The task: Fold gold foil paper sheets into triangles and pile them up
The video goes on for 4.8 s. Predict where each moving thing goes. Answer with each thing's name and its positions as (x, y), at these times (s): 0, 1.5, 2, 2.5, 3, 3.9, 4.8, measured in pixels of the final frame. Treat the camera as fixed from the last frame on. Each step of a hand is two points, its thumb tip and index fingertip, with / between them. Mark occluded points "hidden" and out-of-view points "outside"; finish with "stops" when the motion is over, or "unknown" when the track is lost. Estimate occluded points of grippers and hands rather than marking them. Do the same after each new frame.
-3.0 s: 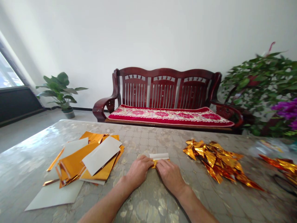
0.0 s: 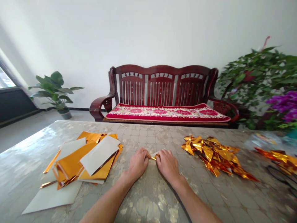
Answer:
left hand: (146, 158)/(151, 159) (150, 158)/(151, 160) (151, 158)/(151, 161) (151, 160)/(152, 163) (151, 159)/(152, 162) (151, 160)/(150, 161) (156, 162)/(157, 165)
right hand: (158, 155)/(159, 158) (159, 155)/(159, 159) (159, 158)/(160, 162) (160, 160)/(160, 166) (161, 159)/(162, 164) (161, 158)/(162, 162) (161, 156)/(162, 159)

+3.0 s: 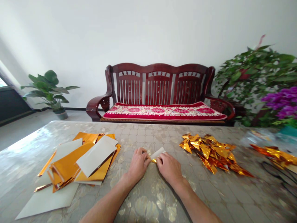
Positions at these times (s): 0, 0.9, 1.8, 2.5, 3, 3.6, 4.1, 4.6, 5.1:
gold foil paper with white backing: (155, 157) (155, 157) (156, 157) (158, 158) (159, 160) (160, 160) (161, 162) (161, 165) (161, 166)
left hand: (150, 159)/(150, 162) (149, 159)/(149, 161) (154, 161)/(155, 164) (154, 166)/(157, 166) (158, 168)/(157, 171) (160, 169)/(162, 167) (159, 169)/(162, 166) (158, 167)/(162, 163) (158, 167)/(162, 163)
right hand: (159, 158)/(160, 162) (159, 157)/(160, 161) (159, 155)/(161, 158) (162, 158)/(161, 157) (165, 154)/(165, 154) (164, 153)/(164, 152) (163, 155)/(163, 156) (164, 156)/(161, 158) (162, 157)/(161, 160)

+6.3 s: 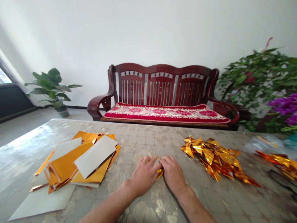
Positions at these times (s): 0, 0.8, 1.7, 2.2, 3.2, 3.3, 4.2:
gold foil paper with white backing: (160, 171) (160, 171) (160, 170) (160, 165) (154, 160) stops
left hand: (159, 171)/(161, 166) (158, 172)/(160, 165) (159, 172)/(160, 165) (159, 177)/(158, 177) (155, 174)/(159, 169) (154, 175)/(158, 171) (155, 172)/(157, 172)
right hand: (162, 164)/(159, 166) (164, 162)/(158, 157) (166, 162)/(158, 156) (167, 162)/(159, 160) (161, 160)/(161, 163) stops

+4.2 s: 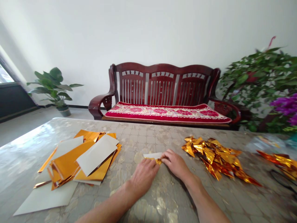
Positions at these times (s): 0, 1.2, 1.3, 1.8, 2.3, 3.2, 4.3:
left hand: (156, 171)/(158, 170) (155, 171)/(158, 170) (155, 171)/(157, 170) (155, 171)/(158, 169) (156, 174)/(161, 164) (145, 159)/(148, 157) (136, 171)/(147, 169)
right hand: (163, 159)/(162, 160) (166, 157)/(163, 158) (166, 157)/(162, 158) (167, 159)/(160, 158) (162, 157)/(162, 160) (158, 160)/(153, 162) (152, 162)/(154, 166)

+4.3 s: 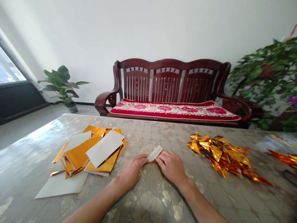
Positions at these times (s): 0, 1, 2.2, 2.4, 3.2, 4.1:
left hand: (141, 165)/(152, 164) (148, 160)/(149, 164) (148, 160)/(147, 162) (148, 160)/(149, 159) (156, 172)/(160, 163) (150, 158)/(150, 157)
right hand: (157, 157)/(159, 161) (158, 157)/(159, 161) (157, 157)/(159, 159) (157, 156)/(159, 157) (164, 154)/(159, 155) (161, 158)/(159, 152)

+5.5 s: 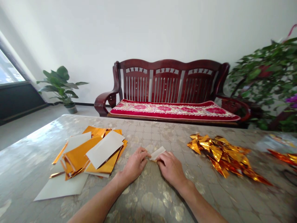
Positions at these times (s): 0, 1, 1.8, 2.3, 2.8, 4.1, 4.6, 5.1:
left hand: (144, 161)/(151, 159) (148, 163)/(151, 163) (152, 162)/(151, 166) (151, 161)/(151, 164) (152, 161)/(151, 161) (155, 170)/(159, 165) (152, 166)/(157, 163) (153, 166)/(157, 161)
right hand: (160, 161)/(157, 162) (159, 158)/(159, 161) (159, 160)/(160, 162) (159, 160)/(160, 162) (161, 160)/(159, 155) (167, 155)/(163, 156) (165, 159)/(160, 162) (164, 156)/(160, 155)

